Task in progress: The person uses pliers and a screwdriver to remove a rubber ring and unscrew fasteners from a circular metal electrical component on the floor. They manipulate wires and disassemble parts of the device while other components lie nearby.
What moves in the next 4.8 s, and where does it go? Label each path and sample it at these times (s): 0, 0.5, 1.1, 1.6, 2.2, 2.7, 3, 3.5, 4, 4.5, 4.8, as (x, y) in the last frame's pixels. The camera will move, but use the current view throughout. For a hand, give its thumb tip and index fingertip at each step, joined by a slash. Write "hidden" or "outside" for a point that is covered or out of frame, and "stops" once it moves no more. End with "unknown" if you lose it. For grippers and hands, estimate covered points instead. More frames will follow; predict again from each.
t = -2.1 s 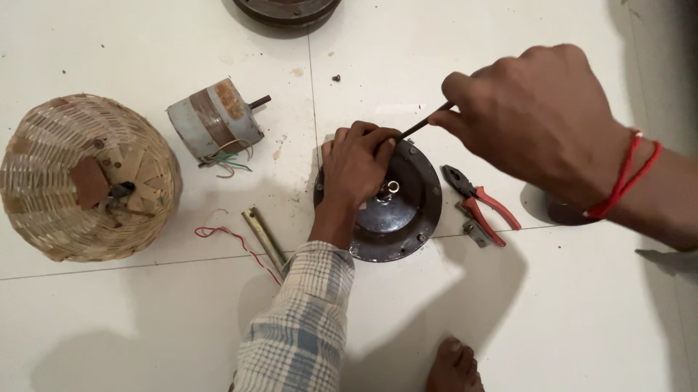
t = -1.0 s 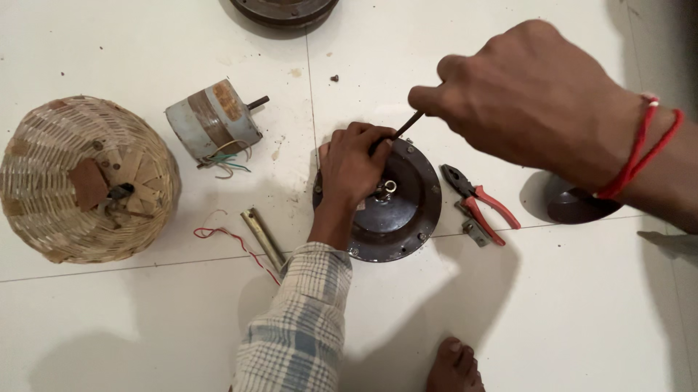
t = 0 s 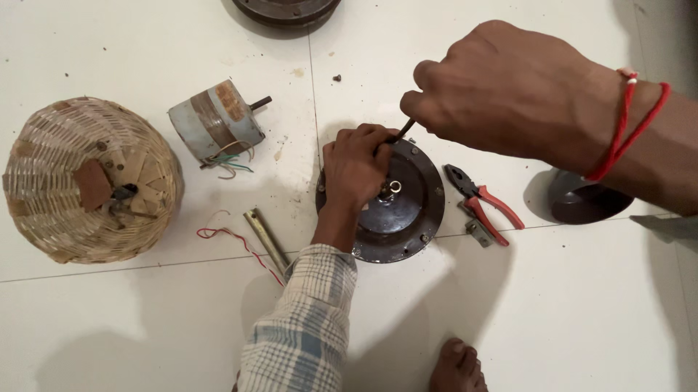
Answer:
dark loop-handled screwdriver: (417, 115) (416, 117) (424, 123) (438, 107) (435, 111) (424, 117) (433, 111) (419, 115) (429, 113) (439, 110) (441, 117)
left hand: (386, 146)/(396, 135) (385, 146)/(396, 133) (384, 148)/(397, 134) (404, 149)/(398, 138) (395, 143)/(397, 140) (383, 141)/(382, 137) (385, 144)/(387, 139) (389, 146)/(393, 139) (394, 144)/(397, 139) (394, 154)/(395, 141) (396, 156)/(396, 143)
right hand: (449, 108)/(449, 99) (453, 108)/(461, 105) (455, 113)/(469, 124) (407, 129)/(413, 109) (402, 103)/(404, 130) (401, 76)/(452, 123) (400, 55)/(460, 109) (411, 11)/(435, 96) (426, 8)/(451, 93) (427, 13)/(466, 87) (439, 17)/(466, 98)

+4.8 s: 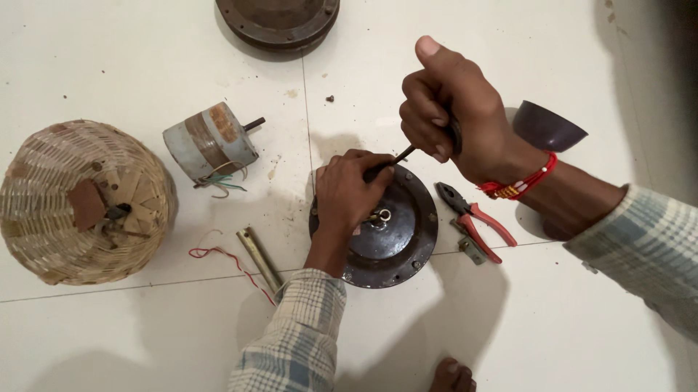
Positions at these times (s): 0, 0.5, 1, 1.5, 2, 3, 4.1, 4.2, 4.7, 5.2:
dark loop-handled screwdriver: (431, 137) (419, 160) (417, 142) (419, 145) (420, 135) (426, 134) (449, 147) (454, 143) (448, 151) (444, 149)
right hand: (426, 43)/(455, 119) (385, 129)/(422, 161) (388, 175)/(402, 194) (391, 128)/(443, 150) (418, 99)/(454, 136) (442, 57)/(448, 113) (461, 80)/(476, 138) (468, 75)/(482, 135) (456, 80)/(473, 143) (420, 115)/(445, 157)

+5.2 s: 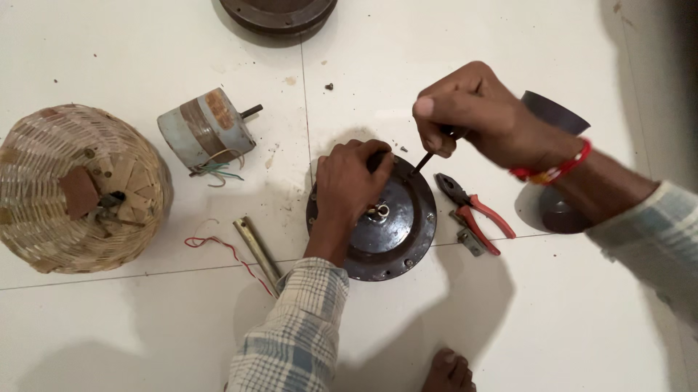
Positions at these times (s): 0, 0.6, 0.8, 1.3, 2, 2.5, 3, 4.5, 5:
dark loop-handled screwdriver: (445, 139) (458, 142) (461, 144) (446, 144) (473, 148) (478, 145) (449, 135) (476, 124) (466, 127)
left hand: (390, 158)/(385, 151) (391, 155)/(387, 153) (388, 154)/(387, 152) (384, 151)/(381, 151) (316, 180)/(287, 181) (342, 161)/(330, 148) (377, 164)/(363, 155) (359, 155)/(353, 150) (359, 158)/(352, 150)
right hand: (421, 104)/(445, 148) (459, 105)/(500, 145) (476, 101)/(504, 146) (451, 70)/(455, 134) (475, 86)/(498, 144) (483, 81)/(507, 137) (459, 60)/(480, 124) (498, 43)/(509, 109) (481, 50)/(497, 116)

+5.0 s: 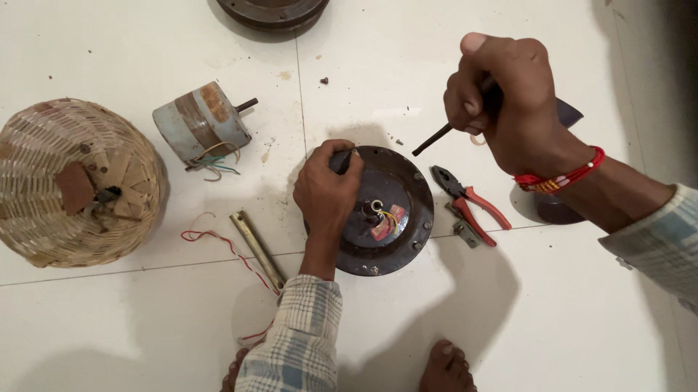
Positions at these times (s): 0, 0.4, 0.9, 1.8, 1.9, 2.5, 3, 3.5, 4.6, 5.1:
dark loop-handled screwdriver: (460, 119) (457, 145) (455, 200) (467, 162) (463, 164) (478, 156) (471, 179) (476, 174) (467, 191) (460, 178)
left hand: (356, 154)/(348, 146) (356, 151)/(350, 148) (355, 152)/(345, 144) (334, 159)/(327, 163) (333, 160)/(327, 162) (329, 161)/(324, 164) (329, 162)/(324, 165) (330, 161)/(323, 163) (336, 157)/(328, 160) (336, 158)/(330, 161)
right hand: (474, 42)/(491, 107) (451, 88)/(483, 144) (441, 167)/(484, 207) (463, 106)/(496, 159) (461, 107)/(490, 161) (493, 95)/(499, 155) (502, 178)/(528, 177) (497, 141)/(520, 163) (470, 189)/(421, 218) (463, 134)/(455, 165)

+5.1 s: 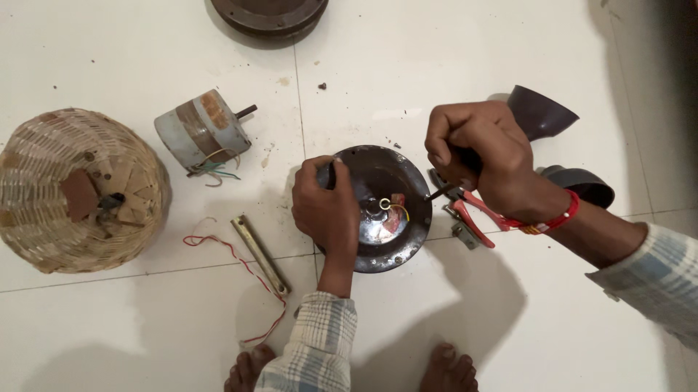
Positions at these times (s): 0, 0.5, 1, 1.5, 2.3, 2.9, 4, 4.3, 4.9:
dark round ceiling fan motor: (368, 208) (369, 207) (365, 206) (367, 207) (373, 216) stops
dark loop-handled screwdriver: (458, 181) (471, 188) (462, 181) (463, 179) (432, 122) (423, 97) (407, 110) (403, 128) (407, 135)
left hand: (336, 161)/(330, 164) (334, 161)/(327, 165) (327, 162)/(321, 163) (329, 167)/(317, 158) (360, 163)/(361, 157) (373, 163)/(378, 156) stops
right hand: (460, 137)/(453, 167) (477, 157)/(474, 179) (449, 144)/(461, 173) (453, 128)/(485, 164) (431, 101)/(457, 95) (429, 58)/(422, 53) (432, 96)/(414, 100) (436, 114)/(411, 131) (449, 129)/(400, 137)

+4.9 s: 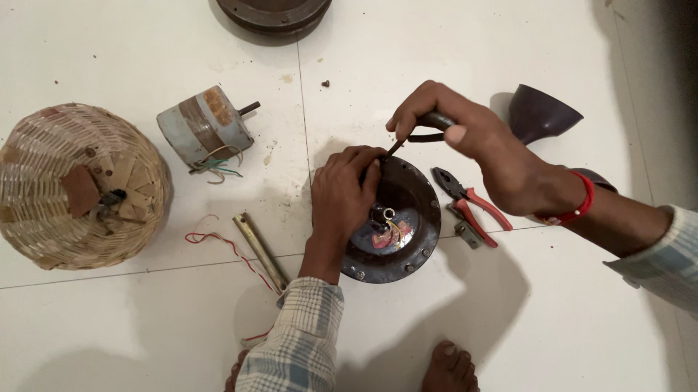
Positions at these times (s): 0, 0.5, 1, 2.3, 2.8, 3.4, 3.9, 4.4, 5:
dark loop-handled screwdriver: (411, 133) (405, 132) (408, 133) (418, 136) (427, 129) (427, 138) (423, 141) (424, 136) (415, 143)
right hand: (454, 127)/(403, 136) (429, 148)/(394, 134) (425, 155)/(397, 133) (417, 144)/(422, 128) (421, 119)/(430, 93) (418, 119)/(407, 106) (440, 147)/(412, 113) (433, 145)/(423, 103) (412, 160)/(414, 124)

